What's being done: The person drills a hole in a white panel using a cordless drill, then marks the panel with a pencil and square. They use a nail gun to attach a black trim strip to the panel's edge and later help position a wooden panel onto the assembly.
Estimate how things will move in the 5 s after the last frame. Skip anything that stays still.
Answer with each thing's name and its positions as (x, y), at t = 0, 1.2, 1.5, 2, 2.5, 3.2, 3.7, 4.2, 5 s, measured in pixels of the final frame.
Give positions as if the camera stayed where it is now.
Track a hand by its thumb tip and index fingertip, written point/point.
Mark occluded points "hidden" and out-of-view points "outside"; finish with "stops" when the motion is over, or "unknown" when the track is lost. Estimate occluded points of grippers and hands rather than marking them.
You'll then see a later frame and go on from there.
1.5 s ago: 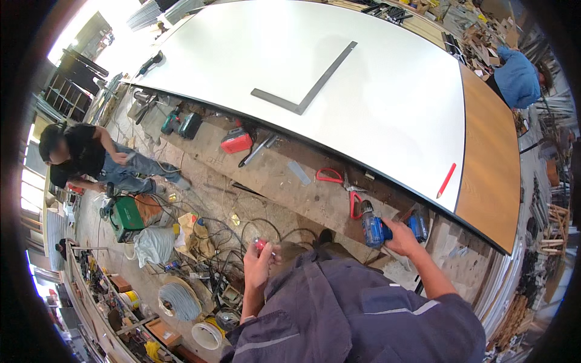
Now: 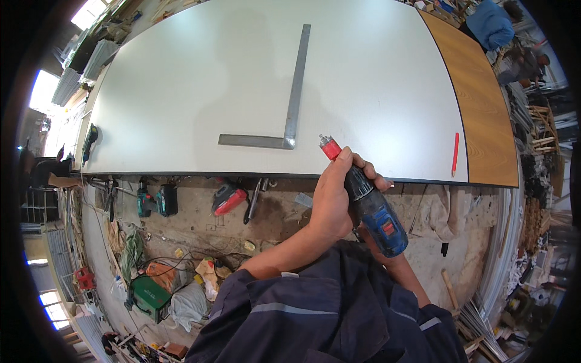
blue cordless drill: (379, 221) (416, 219) (455, 191) (458, 114) (439, 95) (439, 97) (439, 97) (437, 94) (444, 99)
red hole saw bit: (330, 148) (383, 145) (400, 151) (404, 109) (392, 104) (392, 108) (392, 107) (391, 105) (397, 111)
left hand: (343, 151)/(359, 164) (409, 154)/(412, 161) (415, 192)/(407, 177) (479, 125)/(463, 79) (456, 91)/(434, 64) (455, 92)/(434, 66) (455, 91)/(433, 66) (455, 83)/(433, 67) (456, 84)/(437, 68)
right hand: (357, 230)/(363, 209) (388, 224)/(395, 205) (442, 215)/(445, 199) (466, 141)/(472, 118) (455, 108)/(454, 97) (454, 109)/(455, 102) (454, 108)/(456, 109) (458, 109)/(460, 96) (465, 117)/(479, 104)

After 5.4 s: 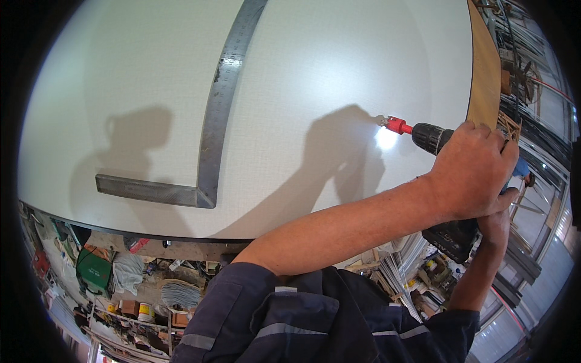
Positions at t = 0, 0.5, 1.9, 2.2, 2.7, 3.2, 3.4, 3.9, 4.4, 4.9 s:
left hand: (507, 194)/(501, 157) (509, 185)/(500, 151) (504, 194)/(497, 158) (503, 194)/(497, 159) (502, 192)/(497, 157) (501, 190)/(495, 154) (500, 191)/(493, 155) (500, 189)/(494, 153) (503, 183)/(497, 152) (502, 182)/(495, 153)
right hand: (474, 189)/(495, 176) (469, 191)/(502, 175) (456, 204)/(488, 185) (456, 200)/(489, 184) (458, 192)/(488, 185) (455, 197)/(483, 186) (454, 197)/(482, 188) (451, 215)/(472, 189) (451, 210)/(476, 190) (454, 214)/(471, 181)

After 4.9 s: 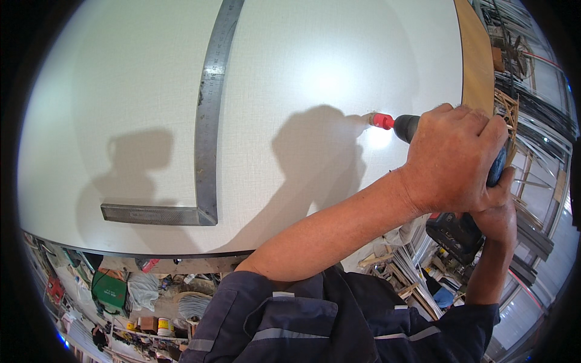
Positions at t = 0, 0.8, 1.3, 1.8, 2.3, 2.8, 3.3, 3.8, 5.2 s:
left hand: (499, 170)/(489, 141) (498, 168)/(490, 140) (493, 175)/(486, 142) (495, 169)/(487, 142) (492, 173)/(483, 144) (491, 168)/(482, 141) (492, 167)/(484, 142) (491, 167)/(485, 142) (488, 174)/(482, 144)
right hand: (455, 205)/(470, 169) (452, 191)/(476, 168) (456, 187)/(482, 174) (451, 184)/(476, 168) (452, 183)/(478, 164) (450, 186)/(477, 163) stops

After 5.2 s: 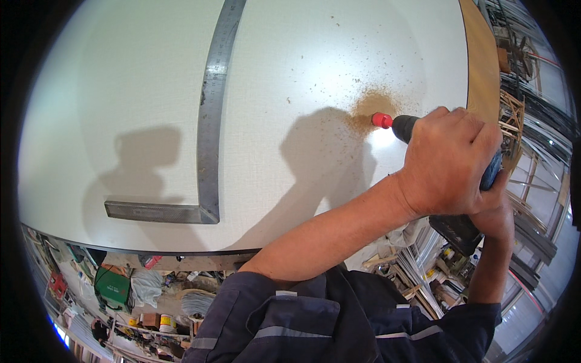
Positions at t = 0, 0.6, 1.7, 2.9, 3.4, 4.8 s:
blue cordless drill: (454, 154) (452, 152) (451, 149) (452, 156) (491, 186) (441, 186)
red hole saw bit: (381, 120) (380, 120) (379, 119) (380, 121) (428, 118) (384, 129)
left hand: (492, 175)/(486, 144) (495, 167)/(488, 139) (495, 159)/(486, 136) (493, 173)/(489, 143) (488, 230)/(505, 198) (348, 126)/(344, 118)
right hand: (454, 189)/(480, 165) (451, 183)/(480, 157) (458, 183)/(477, 165) (452, 190)/(477, 170) (472, 222)/(472, 194) (426, 211)/(426, 181)

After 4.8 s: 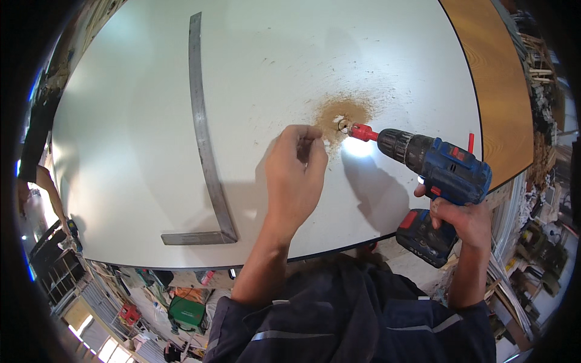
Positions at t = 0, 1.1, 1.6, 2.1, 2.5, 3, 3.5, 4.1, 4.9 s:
blue cordless drill: (447, 172) (424, 131) (421, 143) (436, 134) (494, 149) (488, 209) (482, 209) (486, 210) (465, 198)
red hole saw bit: (361, 132) (347, 127) (345, 127) (353, 126) (382, 117) (465, 145) (467, 154) (476, 159) (446, 144)
left hand: (318, 143)/(315, 137) (470, 128)/(422, 96) (450, 139)/(418, 120) (465, 133)/(429, 102) (530, 233)/(535, 147) (345, 172)/(336, 145) (353, 166)/(330, 134) (340, 169)/(330, 137) (328, 193)/(321, 175)
right hand: (433, 206)/(428, 171) (457, 167)/(464, 123) (453, 183)/(464, 144) (469, 168)/(486, 132) (488, 193)/(503, 158) (484, 236)/(468, 212) (475, 234)/(467, 196) (479, 237)/(473, 198) (466, 219)/(450, 191)

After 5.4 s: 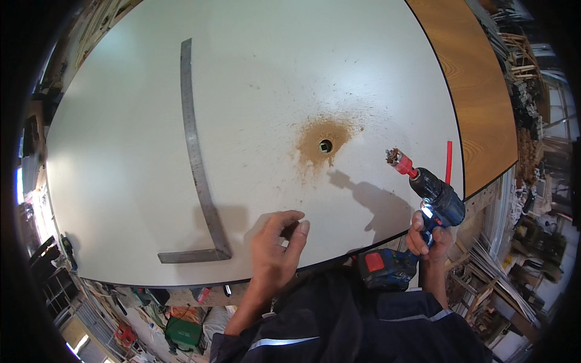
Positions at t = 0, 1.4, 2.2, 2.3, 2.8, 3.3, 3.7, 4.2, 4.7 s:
blue cordless drill: (439, 207) (442, 267) (451, 284) (442, 278) (392, 249) (369, 241) (379, 252) stops
red hole saw bit: (400, 162) (414, 225) (456, 244) (448, 238) hidden hidden hidden hidden hidden
red carpenter pencil: (448, 166) (448, 166) (448, 166) (448, 166) (448, 166) (448, 166) (448, 166) (447, 160) (459, 183)
left hand: (303, 228)/(297, 219) (314, 240)/(310, 233) (304, 236)/(302, 230) (304, 235)/(302, 230) (308, 235)/(306, 232) (309, 235)/(307, 232) (315, 236)/(311, 233) (249, 240)/(239, 237) (218, 247)/(207, 242)
right hand: (440, 234)/(418, 214) (432, 286)/(429, 262) (438, 292)/(441, 273) (425, 292)/(431, 271) (390, 263)/(400, 242) (368, 245)/(371, 226) (444, 179)/(451, 167) (442, 165)/(443, 165) (445, 185)/(442, 186)

